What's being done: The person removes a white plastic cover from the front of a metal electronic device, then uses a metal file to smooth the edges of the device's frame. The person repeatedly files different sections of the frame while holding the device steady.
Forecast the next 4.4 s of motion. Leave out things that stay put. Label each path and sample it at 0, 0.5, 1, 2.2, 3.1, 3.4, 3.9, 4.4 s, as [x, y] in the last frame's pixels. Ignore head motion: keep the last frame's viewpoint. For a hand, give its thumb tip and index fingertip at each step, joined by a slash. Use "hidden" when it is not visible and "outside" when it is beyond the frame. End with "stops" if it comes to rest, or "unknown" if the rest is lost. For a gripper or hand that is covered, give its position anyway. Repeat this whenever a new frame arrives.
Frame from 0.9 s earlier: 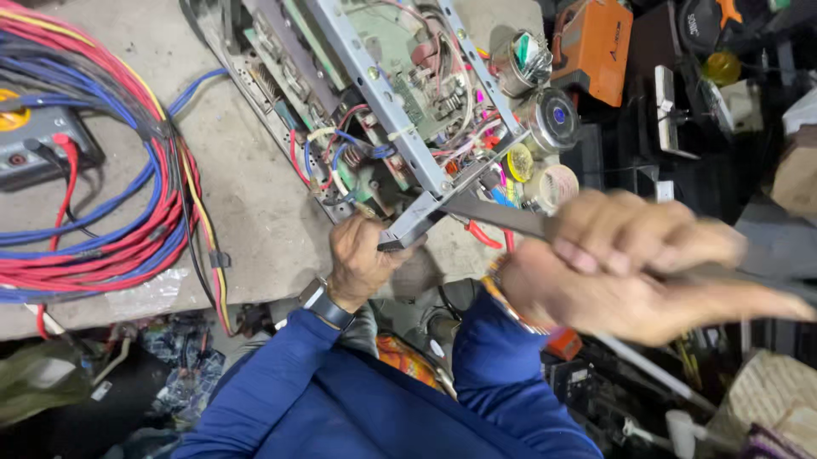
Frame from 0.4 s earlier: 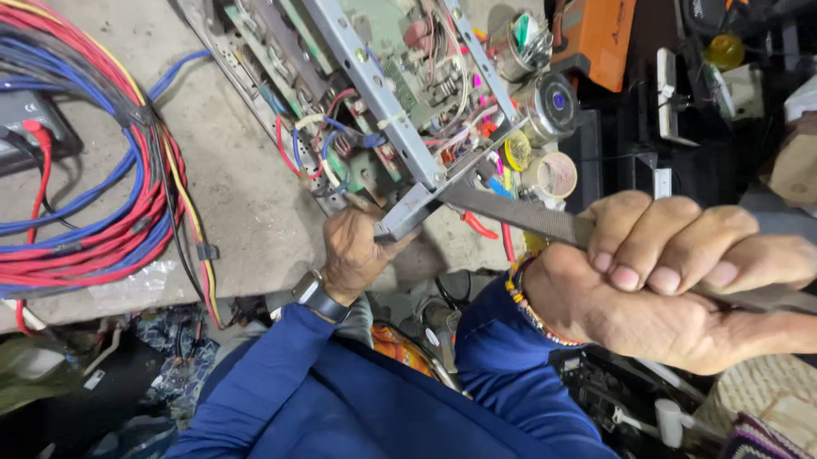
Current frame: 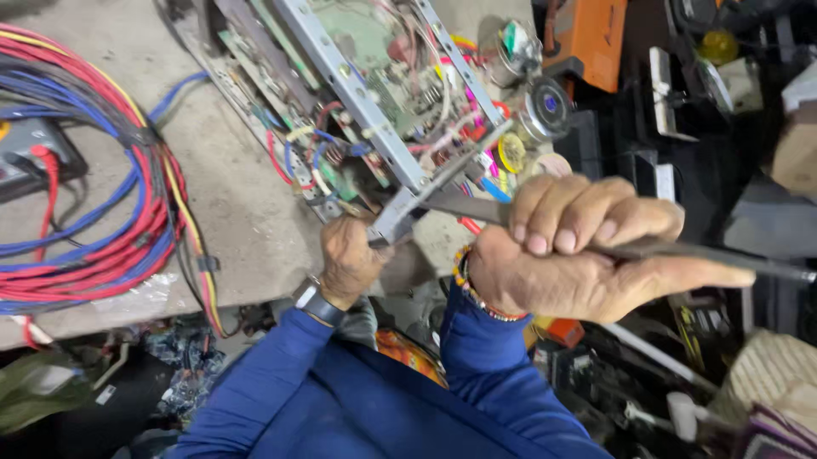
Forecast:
long flat metal file: [600, 240] [610, 276] [642, 268] [642, 179] [621, 170] [606, 151] [650, 167] [671, 170]
left hand: [409, 238]/[374, 218] [408, 240]/[374, 229] [413, 238]/[375, 227] [411, 226]/[372, 215] [413, 218]/[376, 204] [411, 211]/[374, 203] stops
right hand: [815, 327]/[674, 266] [731, 320]/[632, 265] [789, 309]/[665, 259] outside/[695, 168] outside/[689, 123] outside/[664, 131] [767, 170]/[619, 139] outside/[714, 175]

